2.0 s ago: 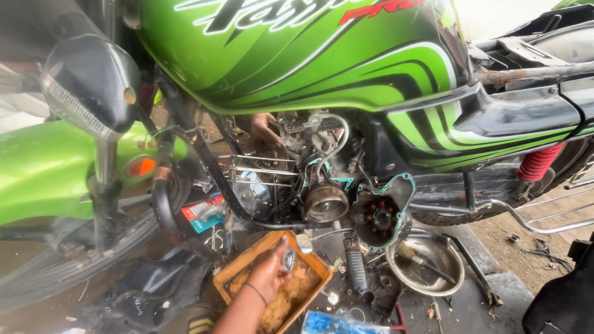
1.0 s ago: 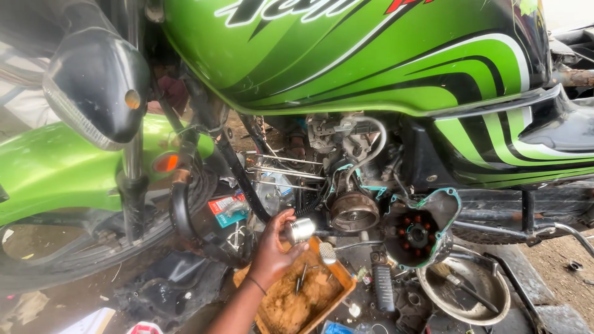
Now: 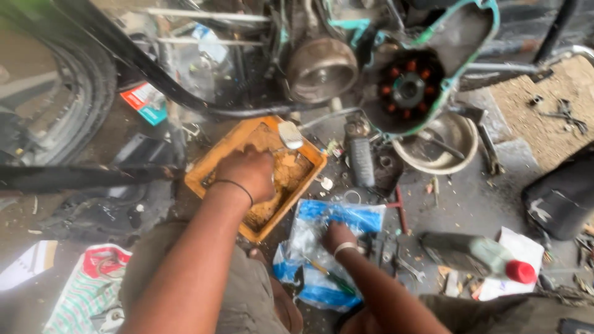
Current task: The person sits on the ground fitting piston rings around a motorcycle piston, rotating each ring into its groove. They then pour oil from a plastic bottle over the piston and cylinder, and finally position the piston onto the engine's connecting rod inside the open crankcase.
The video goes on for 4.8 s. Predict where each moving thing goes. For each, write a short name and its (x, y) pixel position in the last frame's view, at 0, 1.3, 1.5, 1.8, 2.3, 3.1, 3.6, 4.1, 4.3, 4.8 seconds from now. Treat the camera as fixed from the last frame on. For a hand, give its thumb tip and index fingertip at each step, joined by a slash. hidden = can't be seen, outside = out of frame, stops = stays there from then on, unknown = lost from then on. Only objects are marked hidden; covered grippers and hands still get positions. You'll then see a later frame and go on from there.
silver piston: hidden (266, 206) (272, 203) (289, 205) (271, 184) (257, 186) (257, 197) (284, 199) (281, 199) (277, 198)
steel piston pin: hidden (337, 221) (329, 206) (324, 192) (307, 189) hidden hidden hidden hidden hidden
small clear plastic wrapper: hidden (337, 221) (328, 206) (323, 193) (307, 189) (335, 207) (333, 212) (317, 206) (315, 204) (305, 205)
left hand: (262, 185)/(262, 163) (291, 189)/(284, 188) (303, 201)/(292, 198) (316, 223)/(309, 206) (300, 189)/(297, 183) (282, 172)/(286, 168) (283, 182)/(283, 179) (312, 207)/(309, 200) (309, 209)/(309, 201) (301, 210)/(300, 199)
right hand: (328, 238)/(333, 231) (348, 229)/(336, 221) (339, 213)/(331, 209) (325, 195)/(326, 199) (312, 204)/(308, 192) (336, 203)/(340, 200) (342, 202)/(343, 194) (319, 206)/(320, 202) (318, 208)/(319, 202) (317, 217)/(311, 206)

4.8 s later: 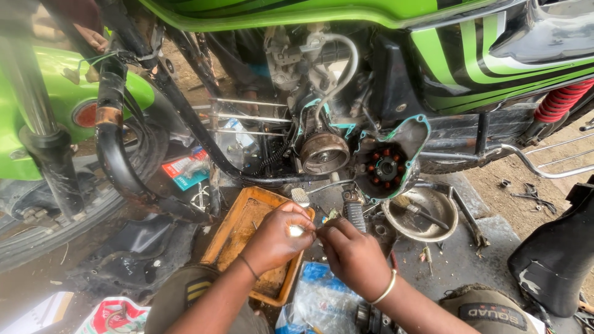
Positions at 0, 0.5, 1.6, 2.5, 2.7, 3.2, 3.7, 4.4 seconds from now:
silver piston: (295, 230) (277, 220) (279, 222) (296, 241) (297, 247) (288, 241) (292, 240) (298, 237)
steel piston pin: hidden (301, 232) (313, 239) (318, 244) (323, 254) (331, 228) (334, 232) (339, 237)
small clear plastic wrapper: (316, 234) (301, 237) (313, 239) (317, 243) (318, 247) (321, 234) (340, 265) hidden
left hand: (312, 239)/(311, 232) (298, 219)/(298, 218) (281, 201)/(287, 198) (305, 220)/(311, 218) (307, 226)/(313, 227) (311, 235)/(312, 236) (314, 258)/(306, 258) (300, 202)/(314, 222)
right hand: (324, 241)/(320, 232) (319, 268)/(322, 265) (339, 261)/(341, 260) (311, 254)/(306, 234) (310, 256)/(318, 246) (334, 232)/(337, 224) (380, 198)/(379, 201) (341, 242)/(341, 237)

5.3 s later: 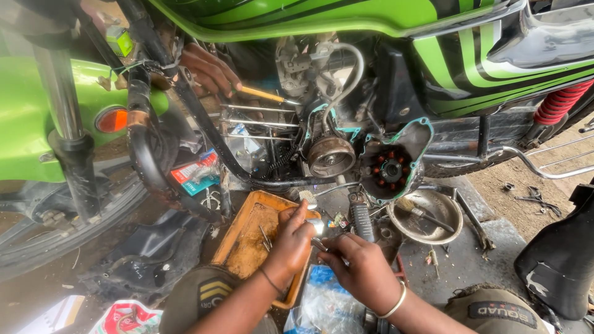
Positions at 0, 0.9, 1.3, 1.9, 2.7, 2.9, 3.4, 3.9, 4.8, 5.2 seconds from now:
silver piston: (314, 228) (333, 226) (341, 226) (340, 224) (339, 226) (339, 226) (338, 227) (337, 226) (339, 225) (338, 218)
steel piston pin: (319, 245) (345, 241) (363, 230) (361, 234) (349, 241) (348, 241) (350, 241) (348, 241) (351, 238) (349, 234)
left hand: (310, 226)/(306, 204) (313, 223)/(313, 192) (320, 223)/(326, 203) (346, 249)/(327, 199) (340, 250)/(333, 205) (336, 247)/(329, 204) (335, 250)/(331, 206) (336, 251)/(333, 209) (338, 249)/(333, 206) (338, 246)/(332, 201)
right hand: (322, 258)/(328, 250) (341, 251)/(353, 229) (368, 237)/(365, 217) (370, 238)/(367, 219) (351, 253)/(364, 231) (353, 253)/(364, 230) (355, 253)/(365, 227) (355, 250)/(365, 231) (357, 249)/(368, 231) (354, 248)/(354, 207)

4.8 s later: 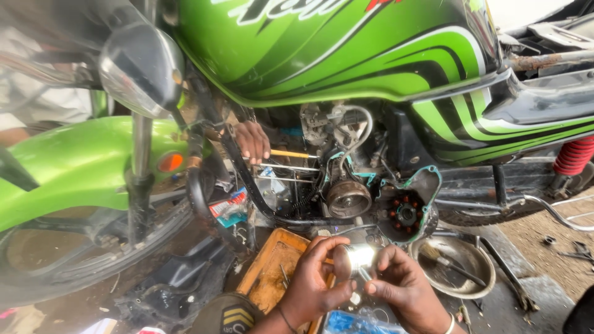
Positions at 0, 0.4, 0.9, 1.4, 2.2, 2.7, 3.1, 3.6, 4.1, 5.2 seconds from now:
silver piston: (354, 261) (352, 254) (350, 252) (347, 235) (344, 240) (349, 243) (305, 208) (272, 156) hidden hidden
steel piston pin: (365, 276) (363, 271) (358, 270) (351, 249) (350, 253) (355, 257) (309, 219) (275, 169) hidden hidden
left hand: (351, 284)/(348, 242) (350, 280)/(346, 237) (330, 287)/(306, 226) (299, 257)/(289, 239) (298, 277)/(291, 262) (226, 273)/(227, 272) (230, 190)/(237, 190) (245, 173)/(250, 177) (236, 166)/(243, 168) (242, 168)/(241, 172)
right hand: (371, 287)/(382, 270) (367, 285)/(369, 245) (360, 284)/(351, 259) (353, 259)/(350, 240) (352, 261)/(348, 244) (357, 264)/(353, 249) (308, 223)/(307, 212) (271, 176)/(273, 164) (248, 174)/(243, 161) (285, 182)/(288, 174)

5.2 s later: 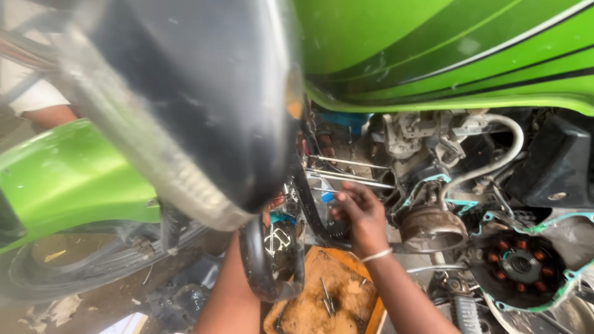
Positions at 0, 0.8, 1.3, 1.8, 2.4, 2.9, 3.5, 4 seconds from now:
silver piston: hidden (299, 174) (310, 178) (328, 180) (342, 180) (343, 179) (355, 184) (359, 191)
steel piston pin: hidden hidden (306, 194) (327, 195) (340, 194) (342, 192) (354, 197) (358, 203)
left hand: (280, 171)/(277, 173) (296, 172)/(291, 176) (306, 173)/(303, 175) (308, 169)/(309, 175) (281, 238)/(278, 245) (336, 223)/(347, 223) (331, 189)/(357, 185) (339, 195)/(352, 196)
right hand: (337, 198)/(339, 186) (316, 203)/(315, 194) (311, 190)/(313, 184) (332, 191)/(329, 194) (348, 190)/(350, 185) (347, 189)/(344, 189) (360, 193)/(355, 193) (365, 199)/(364, 197)

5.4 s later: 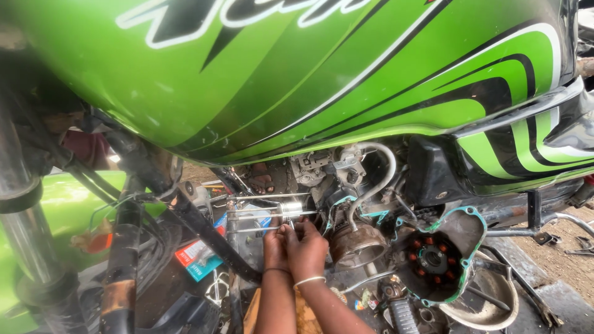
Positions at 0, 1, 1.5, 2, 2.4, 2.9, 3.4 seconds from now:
silver piston: (291, 210) (294, 209) (286, 210) (278, 214) (279, 206) (275, 212) (272, 217)
left hand: (274, 214)/(296, 216) (275, 217)/(293, 215) (269, 221)/(281, 227) (262, 229)/(271, 231) (267, 225)/(284, 236) (272, 224)/(281, 229) (253, 227)/(263, 235)
right hand: (286, 226)/(292, 228) (288, 222)/(295, 220) (284, 222)/(299, 219) (291, 234)/(293, 230) (290, 229)/(292, 224) (293, 236)/(302, 223) (291, 239)/(293, 228)

